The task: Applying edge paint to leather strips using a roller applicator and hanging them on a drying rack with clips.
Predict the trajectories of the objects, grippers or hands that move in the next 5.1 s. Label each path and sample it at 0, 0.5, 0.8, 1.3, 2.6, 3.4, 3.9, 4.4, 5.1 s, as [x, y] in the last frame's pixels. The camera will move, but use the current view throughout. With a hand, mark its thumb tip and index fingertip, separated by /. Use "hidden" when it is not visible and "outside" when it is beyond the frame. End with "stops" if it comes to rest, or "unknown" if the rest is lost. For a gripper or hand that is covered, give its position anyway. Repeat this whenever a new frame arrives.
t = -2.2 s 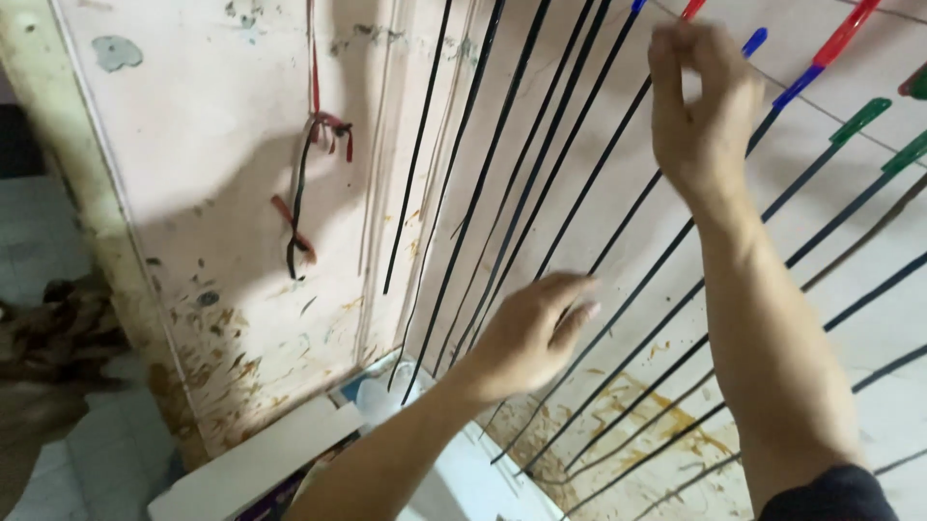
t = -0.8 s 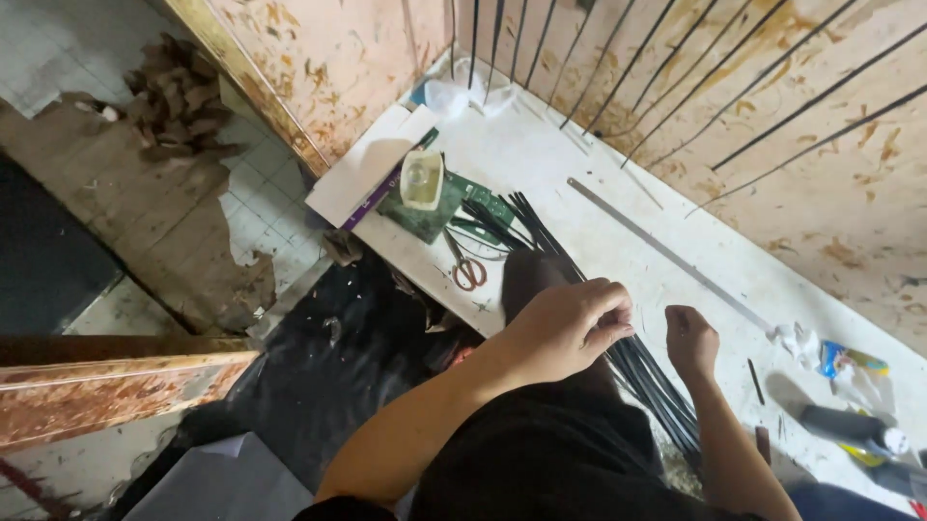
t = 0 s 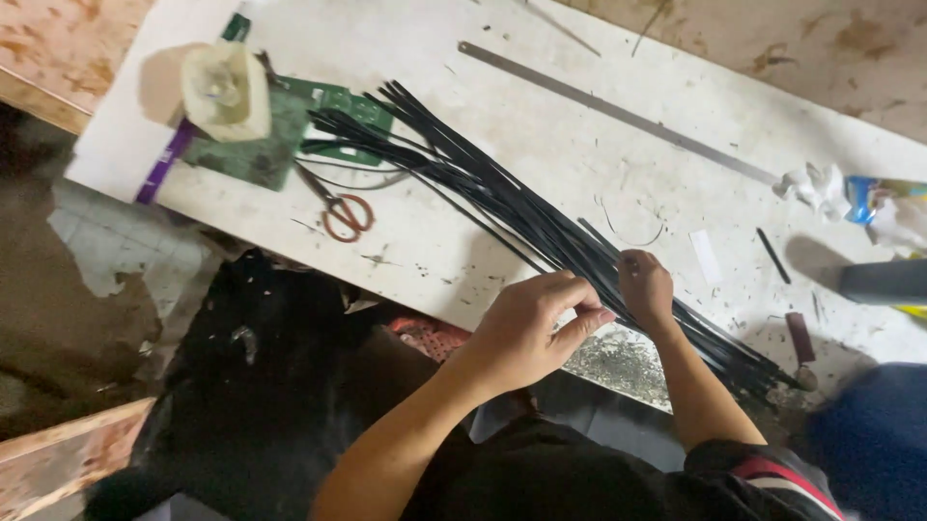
black leather strip: hidden hidden hidden [706, 324] outside outside outside outside outside
left hand: [604, 318]/[596, 317] [736, 398]/[721, 399] [758, 424]/[749, 426] [799, 456]/[790, 456] outside outside outside outside outside
right hand: [621, 261]/[622, 254] [628, 301]/[636, 288] [627, 303]/[634, 295] [706, 329]/[708, 322] outside outside outside outside outside

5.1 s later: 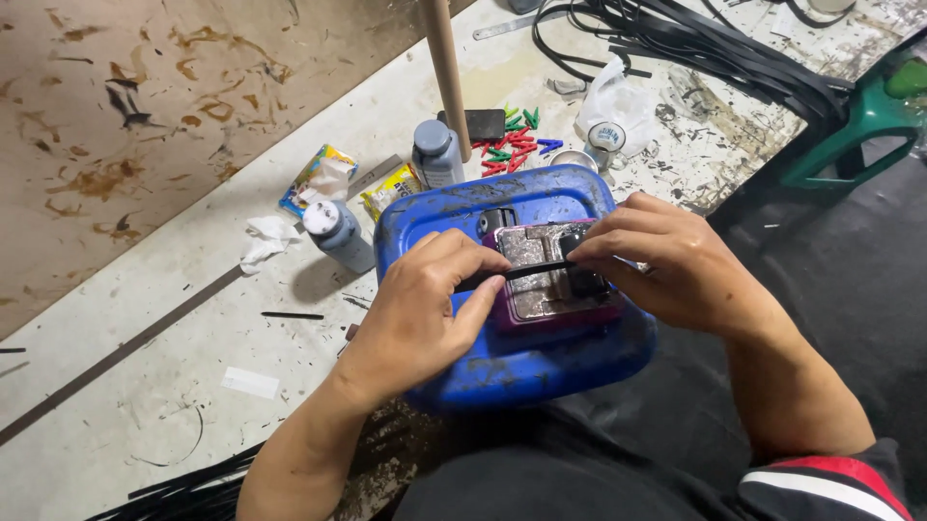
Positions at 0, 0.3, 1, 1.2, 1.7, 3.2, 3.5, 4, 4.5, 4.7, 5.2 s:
black leather strip: [539, 268] [539, 266] [570, 262] [572, 261] [587, 260] [596, 264] [585, 266] stops
left hand: [502, 284]/[506, 272] [502, 280]/[508, 269] [524, 281]/[525, 278] [535, 278]/[533, 277] [544, 278]/[548, 277] [545, 278]/[541, 287] [544, 279]/[542, 286] stops
right hand: [585, 262]/[576, 262] [597, 256]/[574, 261] [621, 263]/[601, 262] [617, 261]/[600, 263] [641, 257]/[619, 262] [655, 264]/[636, 263] [632, 268]/[611, 266] [636, 268]/[612, 266] [637, 267]/[617, 265] [633, 267]/[614, 264] [627, 269]/[612, 263]

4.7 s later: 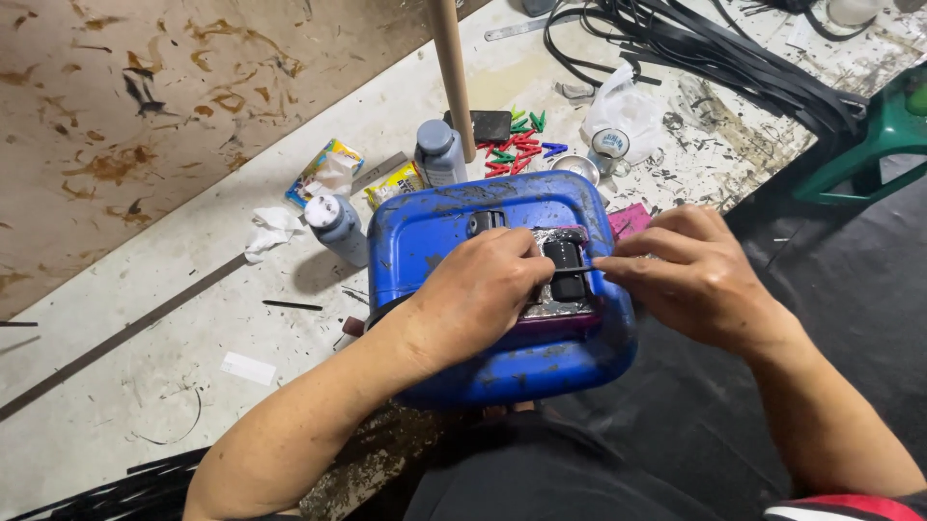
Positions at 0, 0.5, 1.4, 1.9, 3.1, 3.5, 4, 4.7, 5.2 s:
right hand: [616, 273]/[597, 269] [610, 275]/[595, 268] [619, 271]/[604, 274] [604, 277]/[604, 273] [624, 274]/[632, 276] [609, 270]/[612, 274] [619, 273]/[624, 276] [588, 273]/[592, 270] [589, 274]/[591, 274]

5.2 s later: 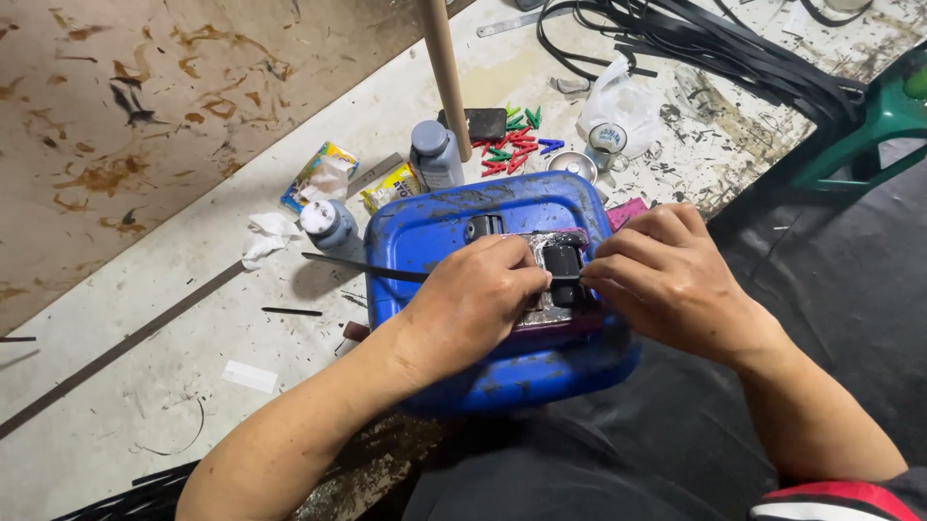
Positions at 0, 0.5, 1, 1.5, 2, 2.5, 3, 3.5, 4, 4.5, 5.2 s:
black leather strip: [566, 279] [567, 280] [570, 280] [567, 278] [574, 281] [567, 276] [579, 275] [575, 278] [575, 277] [587, 273] [587, 276]
right hand: [591, 277]/[593, 277] [594, 274]/[599, 276] [600, 273]/[607, 277] [587, 271]/[594, 273] [601, 279]/[609, 272] [593, 268]/[602, 270] [598, 271]/[604, 271] [594, 271]/[602, 273] [595, 270]/[603, 274] [612, 270]/[616, 271] [607, 267]/[611, 275]

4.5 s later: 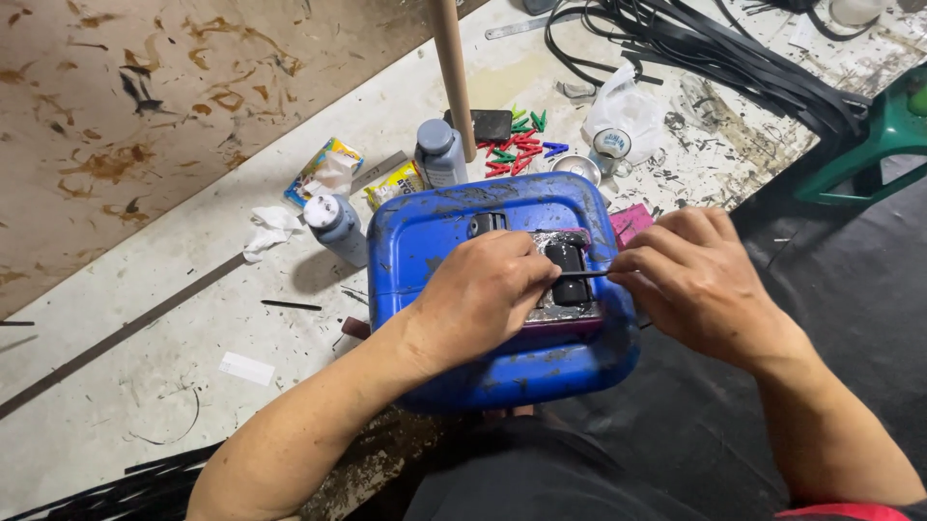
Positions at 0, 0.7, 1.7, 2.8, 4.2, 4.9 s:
black leather strip: [585, 274] [585, 276] [651, 268] [671, 336] [423, 505] outside
left hand: [551, 282]/[548, 281] [551, 284]/[550, 282] [574, 281]/[578, 288] [501, 360]/[466, 293] [373, 514]/[361, 500] outside
right hand: [610, 271]/[615, 272] [605, 268]/[609, 276] [674, 257]/[673, 275] [671, 330]/[688, 342] [426, 499]/[442, 510] outside

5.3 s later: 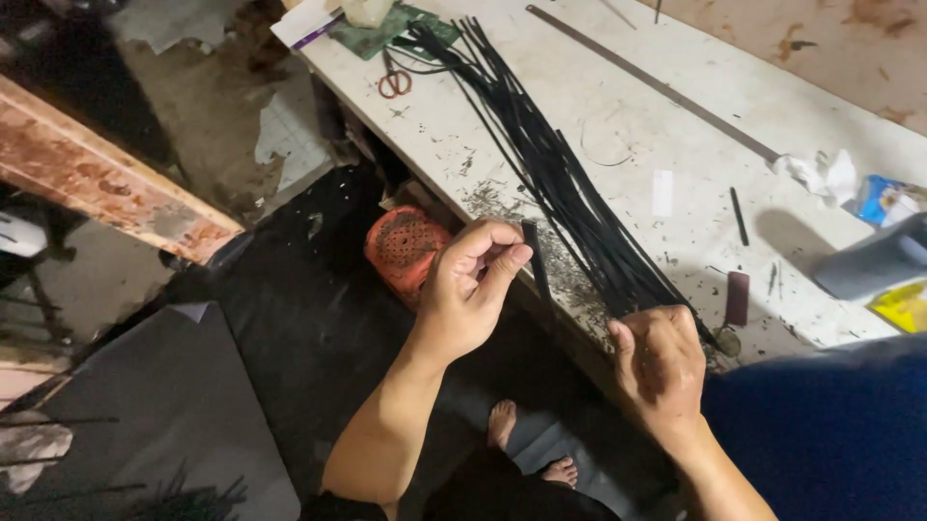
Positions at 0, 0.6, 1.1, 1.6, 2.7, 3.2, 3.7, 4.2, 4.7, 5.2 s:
black leather strip: [587, 342] [439, 261] [361, 229] [331, 211] [317, 215] [315, 227] [301, 194] [225, 100] outside outside
left hand: [523, 248]/[521, 256] [389, 204]/[394, 209] [308, 198]/[305, 197] [246, 178]/[251, 187] [199, 187]/[184, 196] [181, 218]/[169, 221] [146, 261]/[146, 272] [166, 254]/[164, 267] [161, 167]/[158, 177] [142, 110]/[141, 123]
right hand: [617, 326]/[624, 338] [448, 286]/[475, 280] [380, 256]/[401, 247] [364, 242]/[379, 240] [370, 244]/[381, 245] [372, 249]/[381, 251] [371, 211]/[383, 217] [264, 88]/[274, 91] outside outside

